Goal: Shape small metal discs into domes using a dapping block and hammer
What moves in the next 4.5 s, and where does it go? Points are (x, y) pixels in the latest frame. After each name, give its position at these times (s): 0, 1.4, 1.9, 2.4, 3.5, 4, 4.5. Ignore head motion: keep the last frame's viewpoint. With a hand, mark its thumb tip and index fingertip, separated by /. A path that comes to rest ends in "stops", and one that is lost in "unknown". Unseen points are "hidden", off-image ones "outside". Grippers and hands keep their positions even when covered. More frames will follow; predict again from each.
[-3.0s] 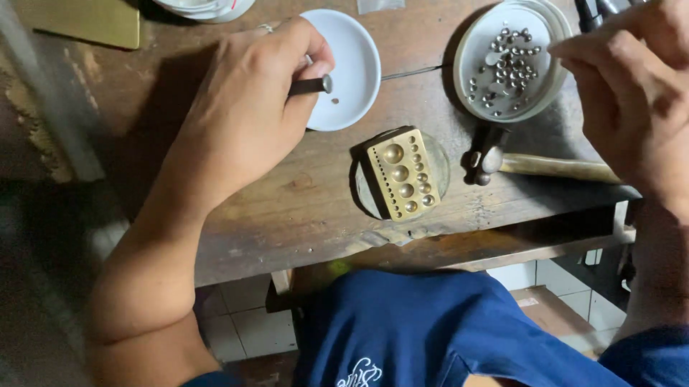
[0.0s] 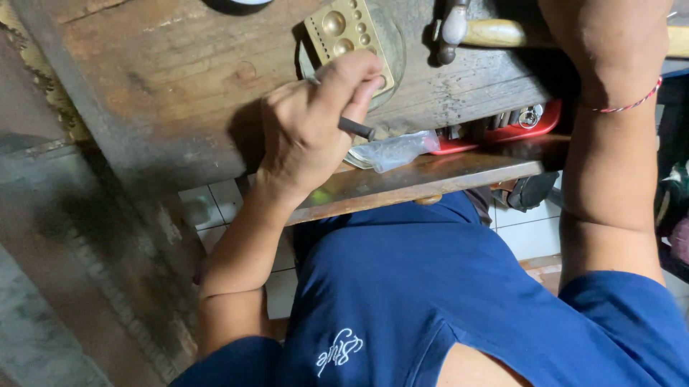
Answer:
dark steel dapping punch: (350, 126) (317, 110) (304, 103) (310, 117) (258, 2) (292, 26) (372, 50)
ball-peen hammer with wooden handle: (522, 34) (522, 34) (522, 34) (522, 34) (599, 52) (503, 20) (497, 41)
left hand: (366, 76)/(373, 67) (353, 55)/(345, 47) (338, 50)/(332, 48) (344, 63)/(339, 59) (263, 14)/(286, 0) (321, 32)/(310, 9) (386, 60)/(383, 41)

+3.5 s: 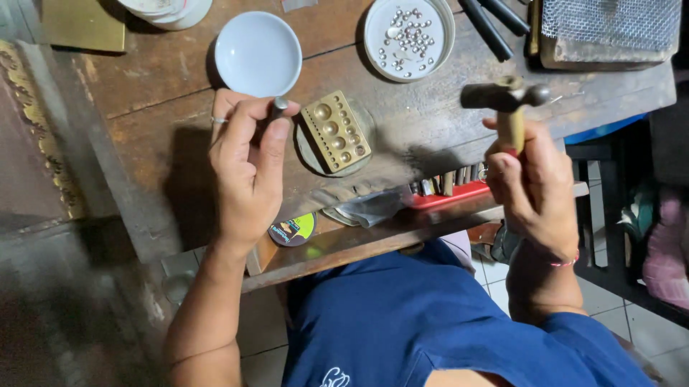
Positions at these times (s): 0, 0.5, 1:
dark steel dapping punch: (273, 113) (294, 125) (350, 137)
ball-peen hammer with wooden handle: (510, 131) (435, 114) (428, 127)
left hand: (277, 120)/(291, 110) (314, 127)/(306, 114) (361, 143)/(358, 131)
right hand: (501, 150)/(490, 127) (427, 136)/(421, 105) (416, 140)/(416, 112)

